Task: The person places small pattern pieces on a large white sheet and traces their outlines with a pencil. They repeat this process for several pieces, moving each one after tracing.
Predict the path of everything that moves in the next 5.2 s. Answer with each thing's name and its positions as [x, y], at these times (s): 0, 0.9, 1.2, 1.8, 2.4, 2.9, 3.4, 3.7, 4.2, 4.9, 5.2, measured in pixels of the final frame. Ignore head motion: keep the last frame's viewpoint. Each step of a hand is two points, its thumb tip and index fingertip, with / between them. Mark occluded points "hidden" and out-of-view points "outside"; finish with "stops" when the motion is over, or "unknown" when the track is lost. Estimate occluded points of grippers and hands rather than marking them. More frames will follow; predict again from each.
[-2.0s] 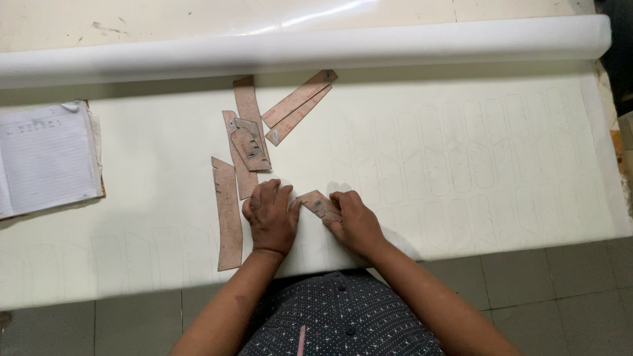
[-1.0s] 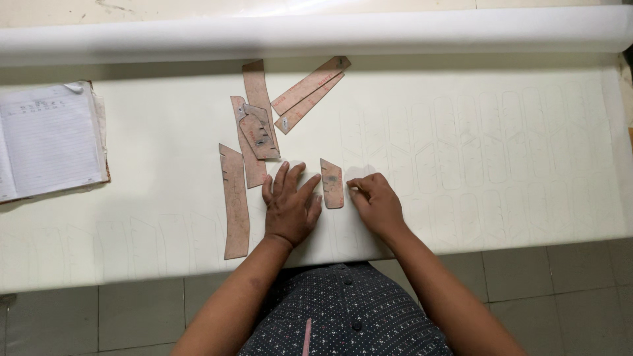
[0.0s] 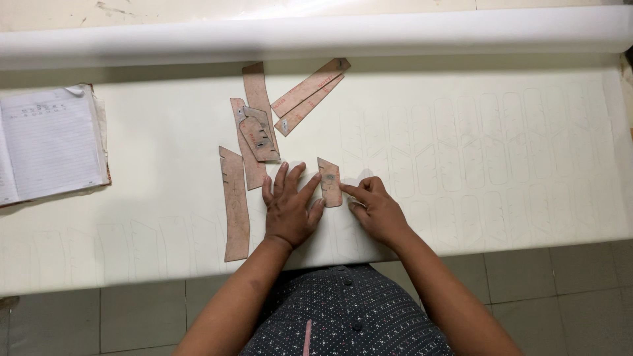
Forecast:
thin yellow pencil: hidden hidden hidden hidden hidden hidden [352, 191] [371, 186] [380, 197] [386, 197] [393, 195]
left hand: [323, 203]/[318, 177] [320, 204]/[317, 178] [322, 203]/[319, 179] [322, 203]/[319, 179] [325, 211]/[321, 206] [277, 191]/[277, 185] [302, 213]/[300, 196] [293, 211]/[290, 192] [288, 212]/[282, 190] [297, 212]/[291, 191] [303, 210]/[298, 191]
right hand: [351, 205]/[341, 186] [350, 206]/[340, 188] [350, 206]/[342, 189] [352, 206]/[344, 188] [356, 202]/[357, 184] [361, 197]/[358, 185] [354, 199]/[349, 186] [373, 193]/[372, 179] [384, 198]/[386, 180] [389, 198]/[391, 180] [395, 197]/[396, 178]

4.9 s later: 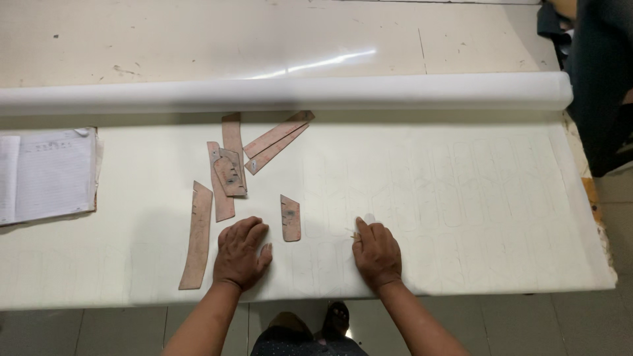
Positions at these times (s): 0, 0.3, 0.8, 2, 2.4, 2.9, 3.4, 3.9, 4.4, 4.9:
thin yellow pencil: [354, 236] [361, 234] [373, 227] [343, 217] [330, 231] [416, 223] [414, 211] [417, 206] [305, 146] hidden
left hand: [268, 247]/[264, 226] [273, 245]/[270, 227] [275, 250]/[279, 222] [211, 231]/[198, 202] [206, 233]/[192, 204] [204, 233]/[190, 203] [202, 220]/[186, 198] [287, 200]/[285, 177] [291, 155]/[288, 120] [292, 139]/[278, 100]
right hand: [357, 237]/[359, 220] [363, 236]/[364, 219] [370, 229]/[372, 222] [328, 213]/[329, 210] [319, 226]/[321, 222] [399, 214]/[403, 212] [410, 205]/[400, 206] [408, 199]/[399, 199] [312, 142]/[306, 129] [290, 119]/[289, 91]

